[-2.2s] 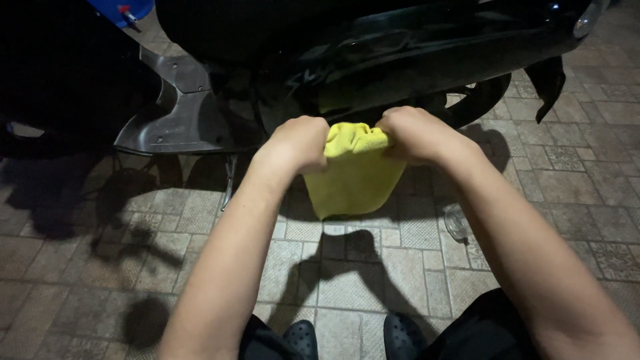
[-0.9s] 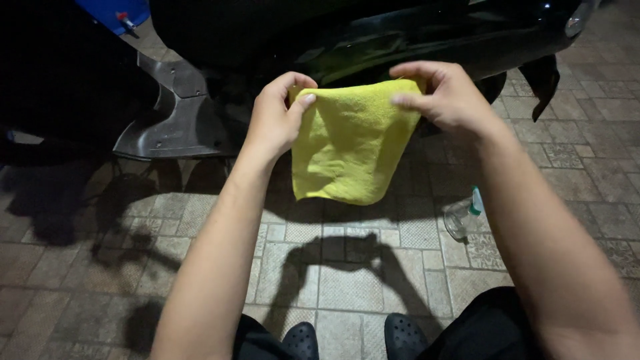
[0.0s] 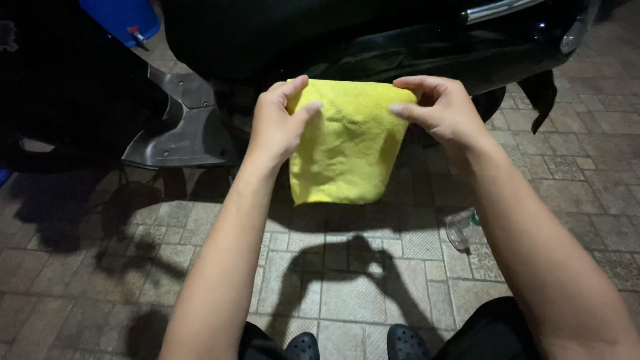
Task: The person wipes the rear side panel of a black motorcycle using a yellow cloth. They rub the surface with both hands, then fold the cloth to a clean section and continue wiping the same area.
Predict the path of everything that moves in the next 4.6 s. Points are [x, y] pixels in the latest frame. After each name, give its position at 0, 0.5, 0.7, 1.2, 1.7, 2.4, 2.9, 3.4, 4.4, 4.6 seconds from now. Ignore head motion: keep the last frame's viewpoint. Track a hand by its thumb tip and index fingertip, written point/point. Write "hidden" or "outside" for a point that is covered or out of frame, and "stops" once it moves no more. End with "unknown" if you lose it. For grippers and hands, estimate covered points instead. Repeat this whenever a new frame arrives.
yellow cloth: [348, 140] [354, 136] [355, 129] [348, 134] [363, 134] [355, 117] [358, 144] [361, 147] [374, 152] [370, 155]
left hand: [315, 100]/[309, 79] [312, 110]/[311, 103] [315, 93]/[307, 94] [305, 78]/[302, 79] [329, 139]/[290, 100] [320, 134]/[317, 96] [325, 132]/[335, 124] [330, 136]/[351, 98] [367, 130]/[361, 136] [358, 139]/[356, 141]
right hand: [388, 107]/[395, 83] [411, 110]/[400, 99] [398, 97]/[407, 88] [390, 106]/[390, 107] [393, 97]/[408, 71] [386, 135]/[388, 84] [390, 156]/[385, 126] [385, 155]/[370, 135] [356, 179]/[365, 169] [354, 176]/[363, 162]

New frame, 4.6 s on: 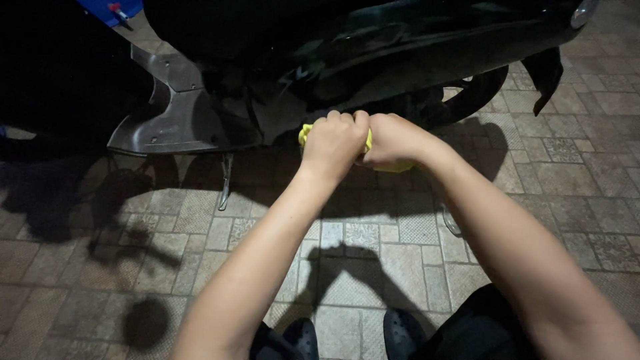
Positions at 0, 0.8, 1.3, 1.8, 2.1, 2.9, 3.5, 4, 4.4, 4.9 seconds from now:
yellow cloth: [367, 141] [351, 148] [353, 146] [350, 146] [359, 127] [376, 150] [359, 150] [352, 152] [351, 153] [361, 128]
left hand: [355, 125]/[353, 127] [342, 152]/[340, 146] [349, 155]/[346, 158] [347, 157]/[342, 157] [350, 136]/[350, 118] [365, 127]/[378, 119] [344, 151]/[346, 150] [341, 157]/[340, 155] [342, 157]/[339, 156] [356, 144]/[357, 114]
right hand: [351, 163]/[360, 149] [353, 143]/[356, 135] [355, 138]/[356, 136] [350, 140]/[355, 136] [365, 130]/[368, 116] [375, 182]/[378, 164] [362, 157]/[361, 140] [360, 143]/[360, 139] [357, 140]/[358, 138] [366, 139]/[369, 120]

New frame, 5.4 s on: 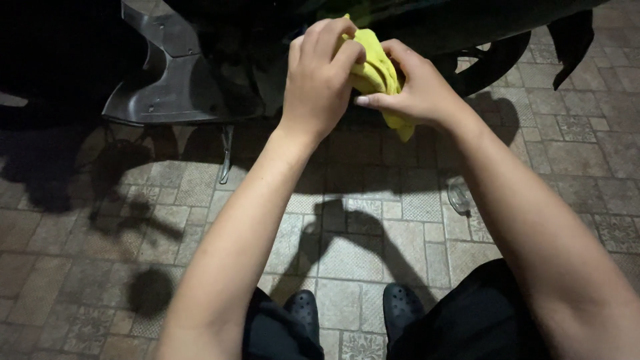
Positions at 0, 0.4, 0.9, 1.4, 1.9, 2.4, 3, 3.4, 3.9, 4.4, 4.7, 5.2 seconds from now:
yellow cloth: [375, 72] [380, 76] [363, 67] [359, 73] [363, 72] [362, 86] [352, 85] [361, 65] [368, 57] [359, 53] [362, 50] [384, 55]
left hand: [359, 58]/[356, 59] [359, 63]/[369, 44] [366, 55]/[343, 52] [352, 55]/[339, 62] [346, 54]/[335, 64] [321, 38]/[318, 59] [244, 8]/[258, 20] [224, 6]/[234, 3] [255, 21]/[263, 27] [306, 38]/[295, 20] [334, 55]/[303, 9] [369, 72]/[359, 4]
right hand: [359, 104]/[367, 57] [365, 99]/[370, 67] [362, 97]/[357, 40] [354, 75]/[352, 54] [376, 50]/[380, 64] [398, 32]/[394, 48] outside/[475, 11] outside/[473, 9] outside [387, 32]/outside [362, 44]/outside [395, 46]/outside

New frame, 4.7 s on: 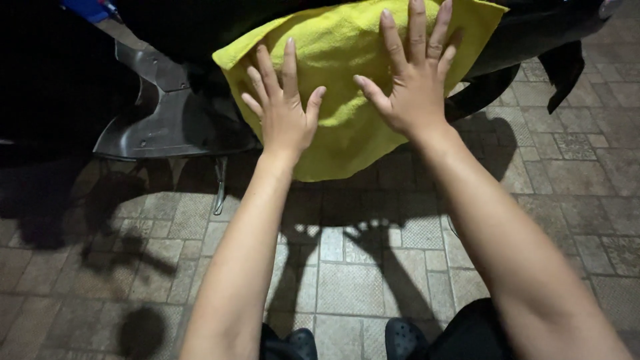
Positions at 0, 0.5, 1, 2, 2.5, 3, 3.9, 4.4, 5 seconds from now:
yellow cloth: [352, 82] [375, 84] [362, 106] [395, 98] [346, 108] [341, 90] [352, 113] [340, 98] [378, 79]
left hand: [325, 87]/[291, 45] [360, 101]/[347, 38] [347, 113]/[333, 72] [393, 109]/[393, 55] [328, 118]/[313, 78] [313, 86]/[291, 40] [329, 118]/[326, 84] [308, 99]/[288, 52] [340, 104]/[352, 38]
right hand: [352, 76]/[384, 14] [385, 75]/[430, 15] [378, 105]/[389, 58] [406, 84]/[451, 32] [349, 101]/[368, 60] [343, 83]/[349, 22] [365, 105]/[379, 57] [340, 95]/[354, 35] [382, 78]/[414, 7]

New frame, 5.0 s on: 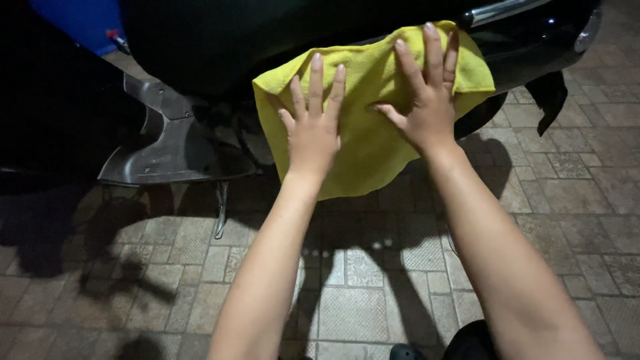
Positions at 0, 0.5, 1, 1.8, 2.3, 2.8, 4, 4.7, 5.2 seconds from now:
yellow cloth: [368, 106] [336, 131] [322, 127] [376, 103] [388, 113] [410, 103] [414, 112] [436, 107] [395, 131]
left hand: [333, 129]/[342, 70] [309, 130]/[300, 88] [285, 127]/[255, 79] [359, 108]/[338, 58] [385, 108]/[386, 66] [407, 118]/[403, 70] [421, 107]/[415, 62] [428, 100]/[452, 69] [401, 128]/[406, 91]
right hand: [372, 105]/[398, 43] [347, 120]/[359, 78] [325, 125]/[316, 62] [375, 87]/[407, 35] [393, 99]/[411, 79] [420, 89]/[459, 38] [424, 95]/[470, 64] [463, 78]/[508, 48] [400, 108]/[453, 79]

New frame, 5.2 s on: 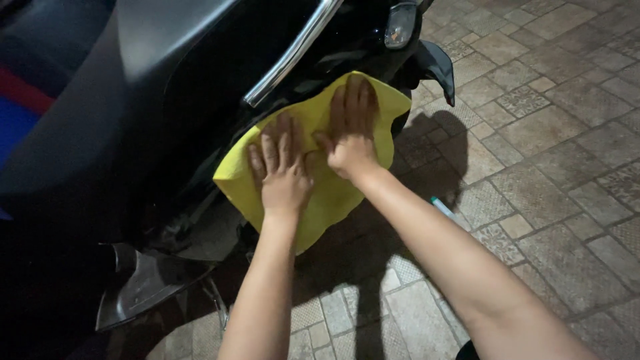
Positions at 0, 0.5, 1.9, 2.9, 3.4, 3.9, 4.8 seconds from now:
yellow cloth: [312, 158] [317, 131] [305, 160] [339, 117] [333, 129] [299, 163] [326, 126]
left hand: [315, 152]/[298, 120] [313, 121]/[283, 91] [303, 154]/[279, 127] [337, 108]/[329, 88] [329, 120]/[330, 83] [290, 163]/[276, 130] [326, 120]/[304, 92]
right hand: [308, 133]/[336, 86] [312, 101]/[324, 48] [296, 141]/[314, 93] [344, 79]/[357, 38] [343, 97]/[373, 54] [292, 148]/[315, 91] [321, 91]/[337, 41]

